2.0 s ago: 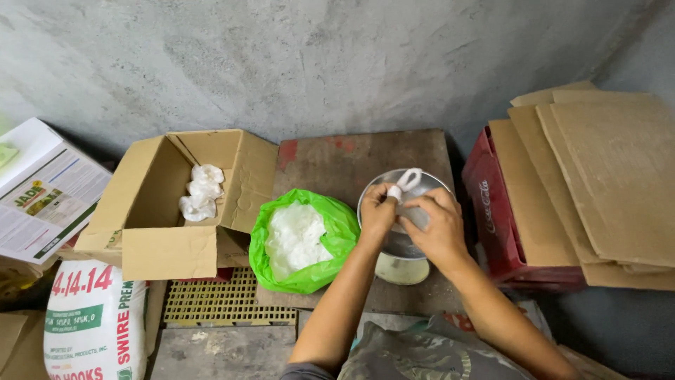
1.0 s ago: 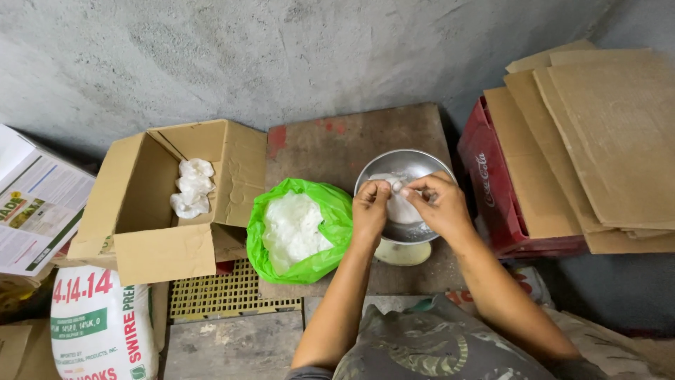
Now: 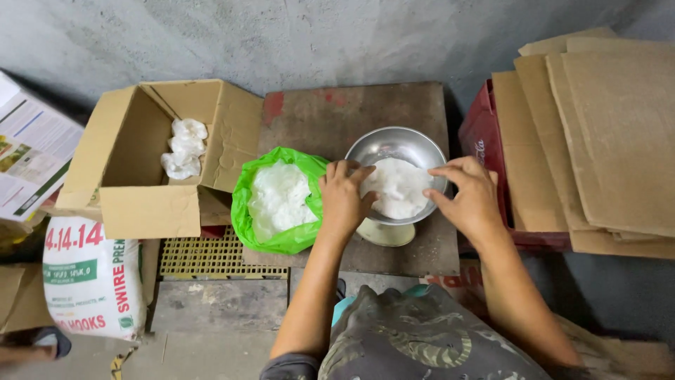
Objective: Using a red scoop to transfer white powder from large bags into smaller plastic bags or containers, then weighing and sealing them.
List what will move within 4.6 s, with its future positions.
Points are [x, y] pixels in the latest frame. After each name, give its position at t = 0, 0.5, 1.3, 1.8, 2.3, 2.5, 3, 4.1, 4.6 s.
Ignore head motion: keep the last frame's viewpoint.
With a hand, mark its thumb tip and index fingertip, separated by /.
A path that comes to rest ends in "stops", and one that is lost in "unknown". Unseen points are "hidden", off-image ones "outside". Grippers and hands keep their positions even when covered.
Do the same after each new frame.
small knotted plastic bag of white powder: [398, 187] [381, 198] [134, 295] [136, 224] [170, 178] [189, 167] [215, 170] [159, 163] [159, 163]
left hand: [377, 196]/[373, 170] [367, 195]/[360, 189] [137, 297]/[122, 298] [130, 229]/[117, 224] [163, 180]/[163, 175] [179, 163]/[179, 159] [211, 160]/[213, 164] [225, 190]/[231, 169] [266, 213]/[276, 194]
right hand: [424, 194]/[430, 174] [414, 177]/[410, 173] [172, 263]/[163, 256] [170, 207]/[162, 199] [196, 177]/[195, 172] [214, 164]/[217, 160] [232, 166]/[230, 163] [231, 188]/[239, 175] [269, 212]/[279, 202]

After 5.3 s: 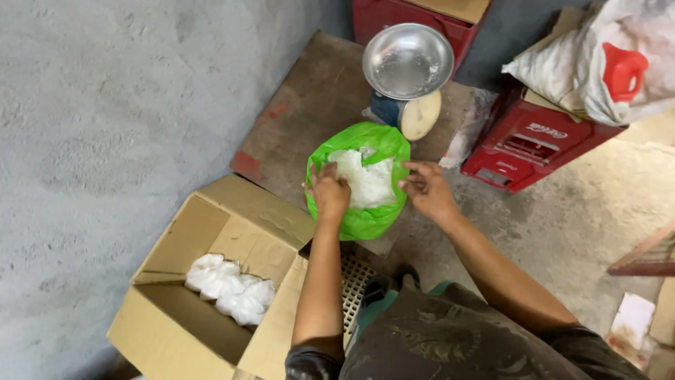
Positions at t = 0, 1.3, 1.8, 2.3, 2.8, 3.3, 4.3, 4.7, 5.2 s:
small open translucent plastic bag: hidden [484, 166] [557, 173] [534, 161] [459, 70] [390, 91] [402, 109] [395, 99] [395, 99]
red plastic scoop: [623, 72] [623, 72] [623, 72] [623, 72] [623, 72] [623, 72] [623, 72] [623, 72] [674, 76]
left hand: [345, 181]/[336, 165] [500, 133]/[499, 135] [573, 139]/[567, 144] [524, 134]/[529, 132] [451, 84]/[436, 52] [380, 109]/[369, 94] [423, 98]/[407, 72] [513, 73]/[510, 41] [634, 67]/[634, 47]
right hand: [400, 184]/[403, 166] [541, 143]/[528, 131] [619, 162]/[600, 162] [590, 168]/[581, 156] [529, 27]/[509, 27] [437, 66]/[428, 59] [439, 92]/[416, 76] [511, 89]/[506, 68] [654, 98]/[674, 79]

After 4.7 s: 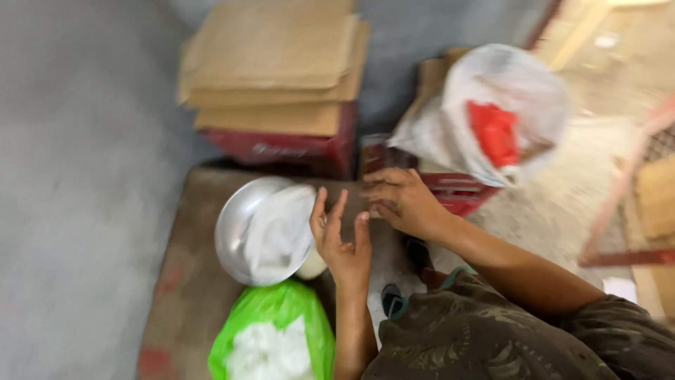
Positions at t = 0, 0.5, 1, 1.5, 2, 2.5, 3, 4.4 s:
red plastic scoop: [494, 134] [531, 119] [506, 128] [530, 111] [522, 118] [509, 144] [518, 120] [505, 123]
left hand: [363, 214]/[343, 191] [483, 151]/[475, 132] [483, 140]/[468, 123] [481, 129]/[459, 113] [472, 129]/[466, 116] [474, 128]/[466, 114] [478, 128]/[468, 114] [491, 143]/[472, 123]
right hand: [378, 209]/[363, 193] [524, 146]/[532, 125] [523, 131]/[538, 95] [548, 91]/[537, 79] [535, 108]/[536, 108] [520, 139]/[511, 130] [534, 121]/[531, 103] [517, 128]/[526, 123]

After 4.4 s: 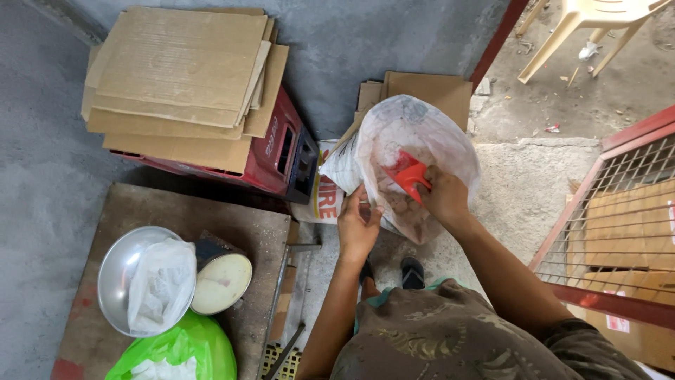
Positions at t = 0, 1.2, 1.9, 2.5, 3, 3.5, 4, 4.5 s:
small open translucent plastic bag: [162, 285] [162, 285] [187, 281] [173, 292] [159, 278] stops
red plastic scoop: [408, 175] [394, 216] [186, 305] [157, 308] [333, 246] [513, 210] [466, 203] [426, 205]
left hand: [381, 207]/[362, 184] [338, 241]/[323, 228] [156, 317]/[152, 302] [129, 329]/[111, 319] [235, 307]/[214, 298] [401, 254]/[391, 241] [403, 236]/[392, 221] [388, 237]/[372, 215]
right hand: [416, 184]/[427, 179] [417, 219]/[425, 216] [198, 304]/[199, 277] [185, 313]/[181, 299] [360, 248]/[366, 245] [537, 217]/[545, 214] [485, 205]/[489, 203] [431, 205]/[440, 196]

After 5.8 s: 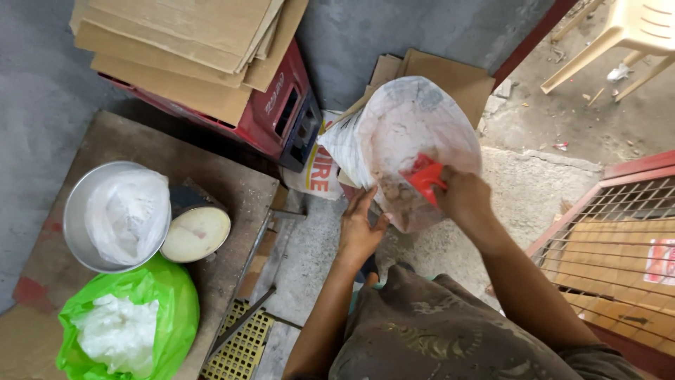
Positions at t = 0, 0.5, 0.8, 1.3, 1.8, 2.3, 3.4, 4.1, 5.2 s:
small open translucent plastic bag: [128, 215] [128, 215] [128, 215] [128, 215] [128, 215] [128, 215] [107, 226] [120, 212] [120, 212]
red plastic scoop: [426, 177] [399, 167] [400, 167] [421, 189] [382, 232] [267, 248] [135, 227] [437, 176] [393, 120]
left hand: [388, 214]/[374, 186] [388, 216]/[373, 186] [385, 211]/[371, 185] [391, 232]/[368, 210] [346, 271]/[318, 253] [171, 312]/[140, 306] [85, 275]/[54, 264] [350, 219]/[337, 197] [356, 161]/[344, 135]
right hand: [434, 187]/[443, 180] [408, 177]/[417, 171] [407, 176]/[417, 171] [434, 202]/[445, 193] [404, 239]/[410, 233] [289, 252]/[295, 240] [160, 235]/[162, 217] [462, 182]/[460, 186] [398, 129]/[408, 125]

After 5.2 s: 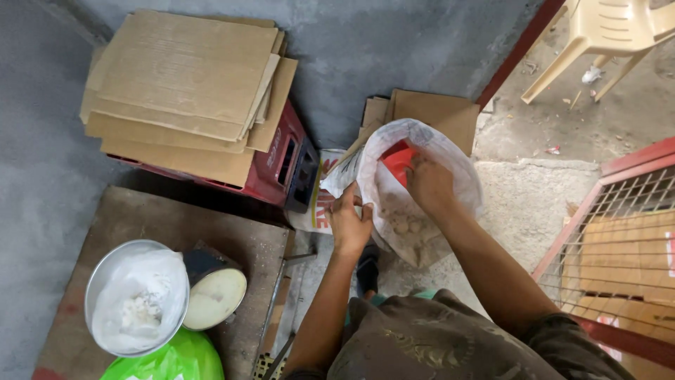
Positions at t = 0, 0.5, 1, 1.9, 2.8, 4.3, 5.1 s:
red plastic scoop: [399, 163] [416, 172] [419, 205] [427, 203] [419, 198] [245, 338] [131, 319]
left hand: [370, 207]/[354, 184] [369, 204]/[359, 183] [374, 215]/[357, 189] [389, 229]/[374, 199] [389, 230]/[372, 200] outside [172, 355]/[132, 343]
right hand: [406, 170]/[414, 164] [429, 184]/[438, 181] [433, 215]/[440, 208] [439, 214]/[449, 205] [430, 211]/[437, 199] [272, 346]/[277, 328] [156, 328]/[147, 320]

